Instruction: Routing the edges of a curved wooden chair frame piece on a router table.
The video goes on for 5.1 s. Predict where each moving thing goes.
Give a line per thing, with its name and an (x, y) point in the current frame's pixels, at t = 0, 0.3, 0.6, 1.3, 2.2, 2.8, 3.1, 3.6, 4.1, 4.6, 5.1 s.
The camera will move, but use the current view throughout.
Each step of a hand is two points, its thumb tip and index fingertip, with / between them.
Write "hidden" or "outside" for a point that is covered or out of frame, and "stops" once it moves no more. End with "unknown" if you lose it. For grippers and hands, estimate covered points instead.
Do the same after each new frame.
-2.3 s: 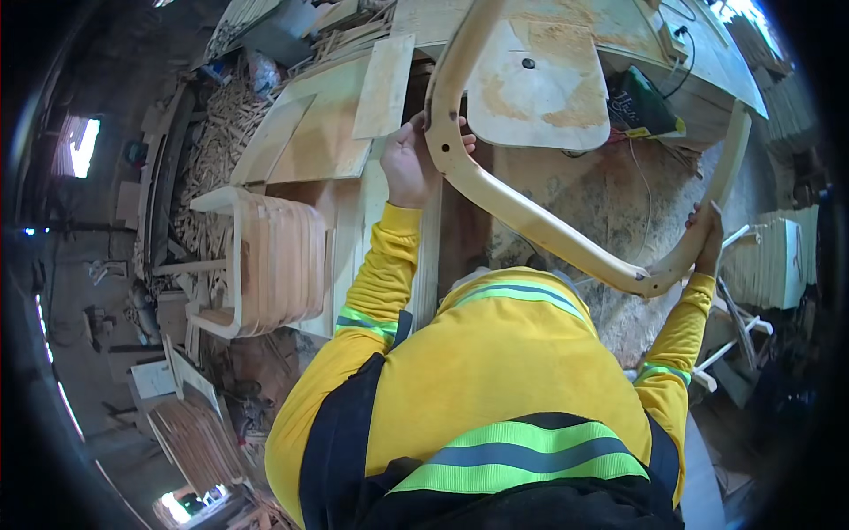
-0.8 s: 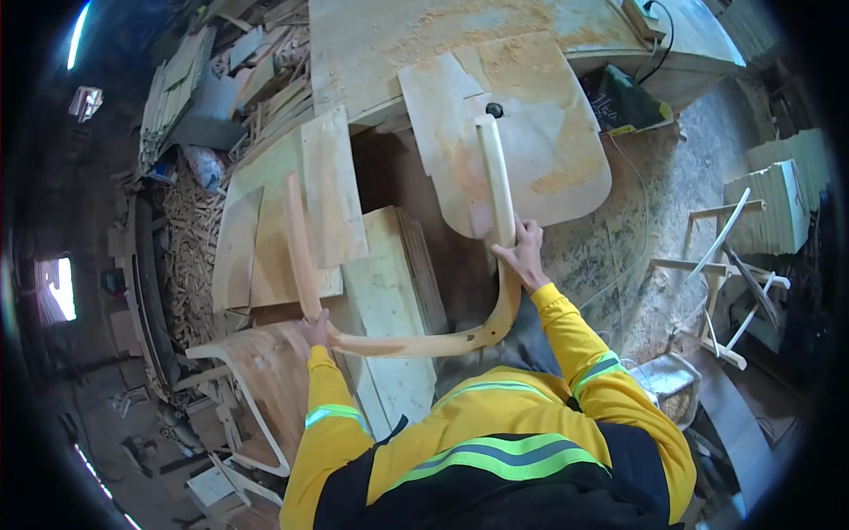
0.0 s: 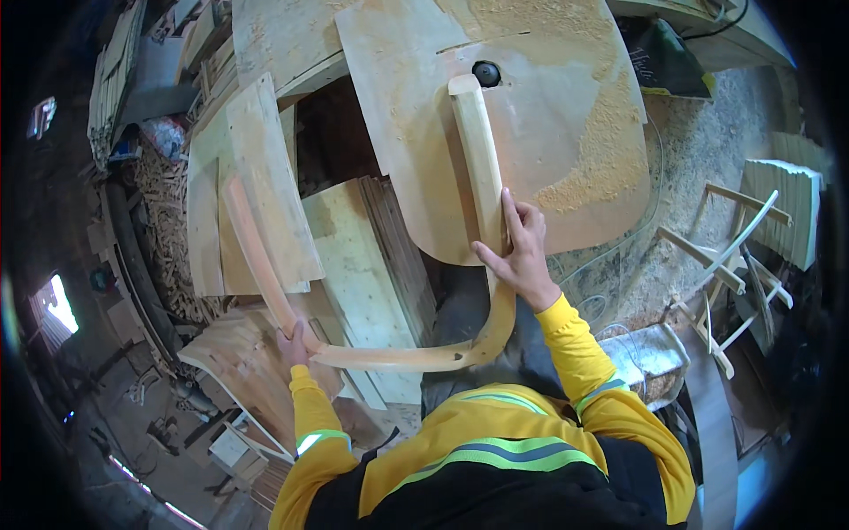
U-shaped wooden chair frame piece: (398, 359) (401, 355) (401, 353) (400, 353) (398, 353) (399, 352) (399, 352) (396, 346) (395, 339) (396, 333) (397, 326)
left hand: (296, 322)/(281, 322) (293, 314)/(280, 318) (293, 314)/(282, 318) (294, 314)/(283, 315) (292, 311)/(279, 315) (293, 311)/(280, 313) (292, 311)/(279, 313) (290, 305)/(277, 307) (289, 297)/(278, 298) (286, 292)/(275, 293) (279, 286)/(264, 293)
right hand: (481, 248)/(507, 191) (484, 241)/(509, 181) (488, 241)/(511, 182) (488, 241)/(510, 183) (488, 240)/(511, 183) (491, 239)/(504, 191) (490, 235)/(501, 189) (489, 221)/(499, 176) (487, 209)/(496, 163) (483, 198)/(491, 151) (478, 185)/(480, 138)

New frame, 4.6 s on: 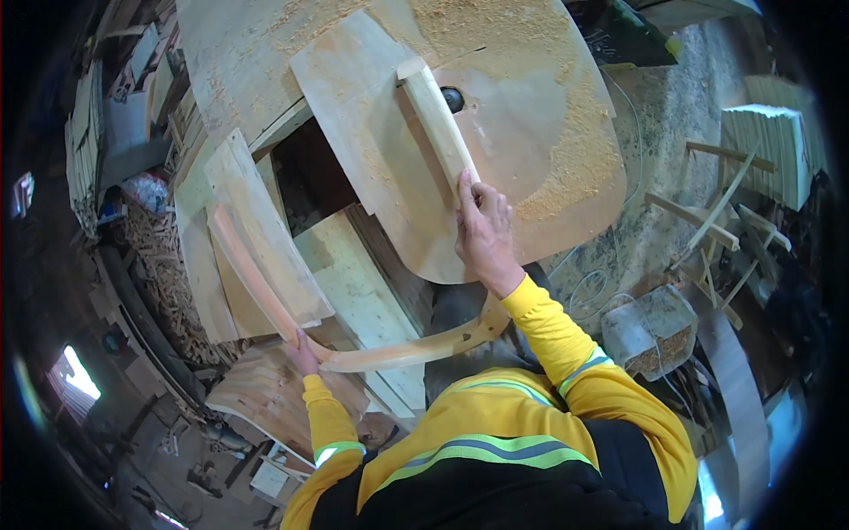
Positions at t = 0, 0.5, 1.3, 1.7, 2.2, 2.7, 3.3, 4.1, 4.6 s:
U-shaped wooden chair frame piece: (409, 352) (408, 345) (388, 340) (389, 335) (388, 327) (386, 319) (383, 316) (381, 311) (381, 309)
left hand: (297, 330)/(287, 331) (289, 326)/(276, 333) (278, 320)/(268, 325) (278, 318)/(272, 321) (278, 313)/(274, 316) (277, 305)/(273, 307) stops
right hand: (465, 217)/(465, 172) (458, 206)/(452, 163) (448, 192)/(443, 147) (444, 180)/(438, 137) (439, 163)/(434, 124) (434, 148)/(427, 110) (414, 142)/(413, 106) (405, 124)/(404, 89) (400, 122)/(400, 84)

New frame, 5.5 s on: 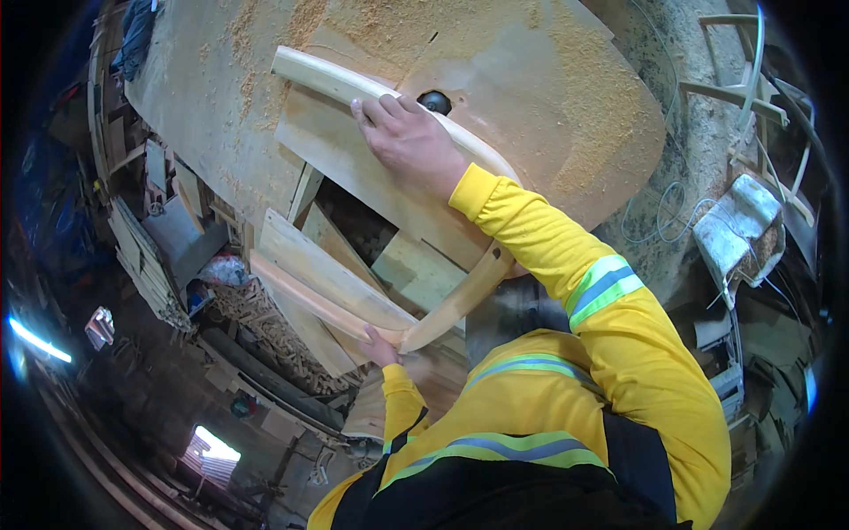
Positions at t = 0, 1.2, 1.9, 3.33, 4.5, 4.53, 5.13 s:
U-shaped wooden chair frame piece: (455, 306) (439, 290) (421, 302) (413, 283) (424, 268) (424, 267) (427, 253)
left hand: (365, 327)/(363, 331) (349, 316)/(348, 324) (495, 259)/(462, 219) (475, 223)/(447, 187) unknown
right hand: (379, 135)/(366, 106) (355, 120)/(337, 89) (352, 110)/(340, 88) (482, 256)/(477, 237) (437, 283)/(421, 272) (437, 283)/(421, 273) (434, 278)/(417, 266)

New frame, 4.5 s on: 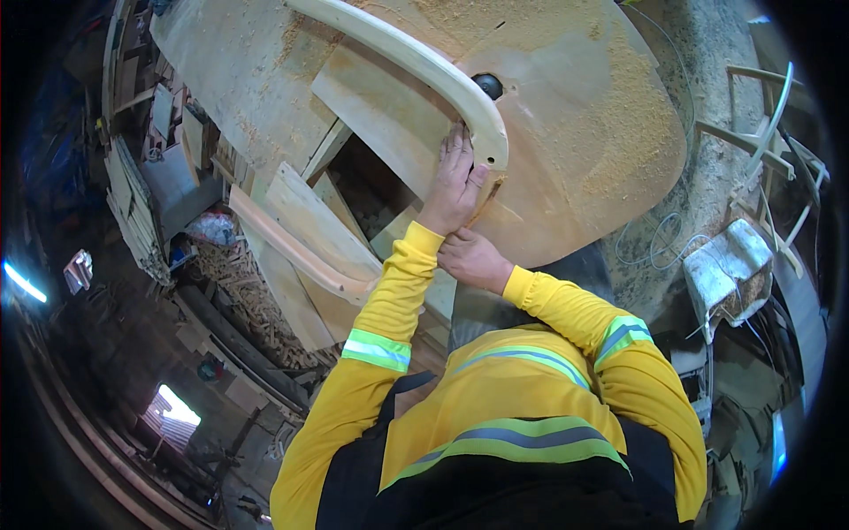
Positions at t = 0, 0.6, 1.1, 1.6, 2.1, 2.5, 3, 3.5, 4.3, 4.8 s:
U-shaped wooden chair frame piece: (435, 246) (446, 231) (448, 218) (451, 212) (460, 200) (455, 200) (461, 196) (464, 196) (471, 184) (475, 173)
right hand: (446, 264)/(431, 251) (444, 258)/(429, 244) (444, 254)/(430, 243) (447, 249)/(435, 236) (425, 252)/(406, 236) (425, 254)/(405, 241) (424, 255)/(410, 239) (428, 256)/(408, 238) (436, 243)/(418, 223) (446, 235)/(424, 215)

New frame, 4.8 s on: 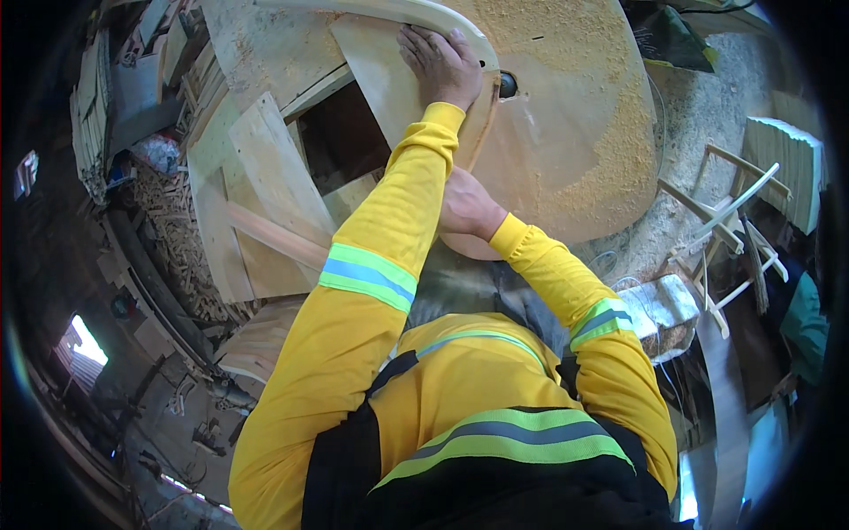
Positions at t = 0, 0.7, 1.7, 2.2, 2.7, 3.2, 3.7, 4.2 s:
U-shaped wooden chair frame piece: (462, 156) (472, 148) (476, 142) (481, 129) (488, 130) (478, 166) (497, 169) (505, 160)
right hand: (416, 207)/(400, 181) (435, 201)/(423, 180) (439, 190)/(436, 182) (447, 178)/(444, 175) (451, 166)/(444, 153) (415, 279)/(408, 247) (446, 272)/(435, 253) (463, 265)/(445, 250)

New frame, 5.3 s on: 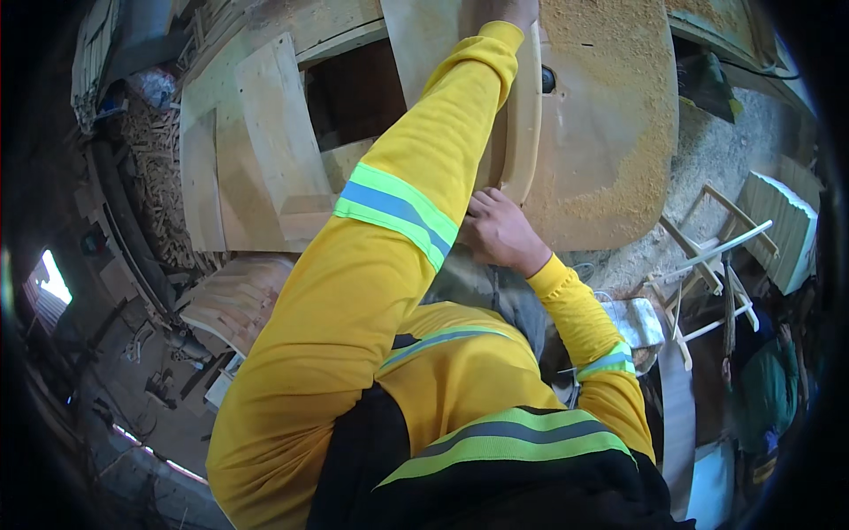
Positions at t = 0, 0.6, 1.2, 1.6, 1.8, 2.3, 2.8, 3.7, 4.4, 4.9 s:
U-shaped wooden chair frame piece: (524, 113) (524, 90) (521, 68) (516, 74) (525, 68) (523, 59) (520, 42) (515, 34) (509, 20) (506, 16)
left hand: outside outside outside (511, 0)/outside outside outside outside outside outside outside
right hand: (469, 239)/(461, 222) (456, 217)/(467, 211) (456, 198)/(471, 199) (452, 192)/(467, 191) (458, 188)/(470, 186) (461, 176)/(473, 174) (461, 167)/(471, 164) (408, 179)/(417, 164) (411, 168)/(421, 160) (413, 158)/(424, 157)

